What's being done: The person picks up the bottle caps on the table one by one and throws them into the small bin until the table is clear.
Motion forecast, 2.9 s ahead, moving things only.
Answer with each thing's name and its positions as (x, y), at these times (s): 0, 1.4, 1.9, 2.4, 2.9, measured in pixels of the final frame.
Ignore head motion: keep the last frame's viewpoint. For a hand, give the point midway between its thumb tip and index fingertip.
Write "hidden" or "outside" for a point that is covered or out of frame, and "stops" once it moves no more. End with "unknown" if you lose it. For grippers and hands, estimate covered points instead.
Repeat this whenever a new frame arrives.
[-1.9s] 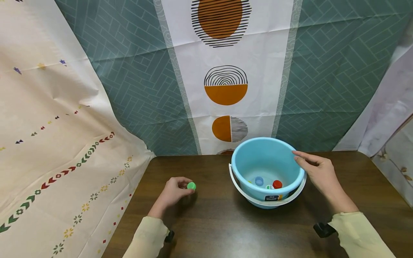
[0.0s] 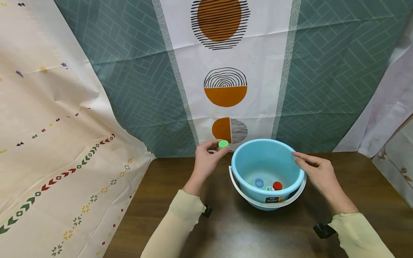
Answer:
green bottle cap: (223, 144) (262, 135) (269, 137) (273, 153) (273, 178)
left hand: (225, 146) (265, 135) (272, 137) stops

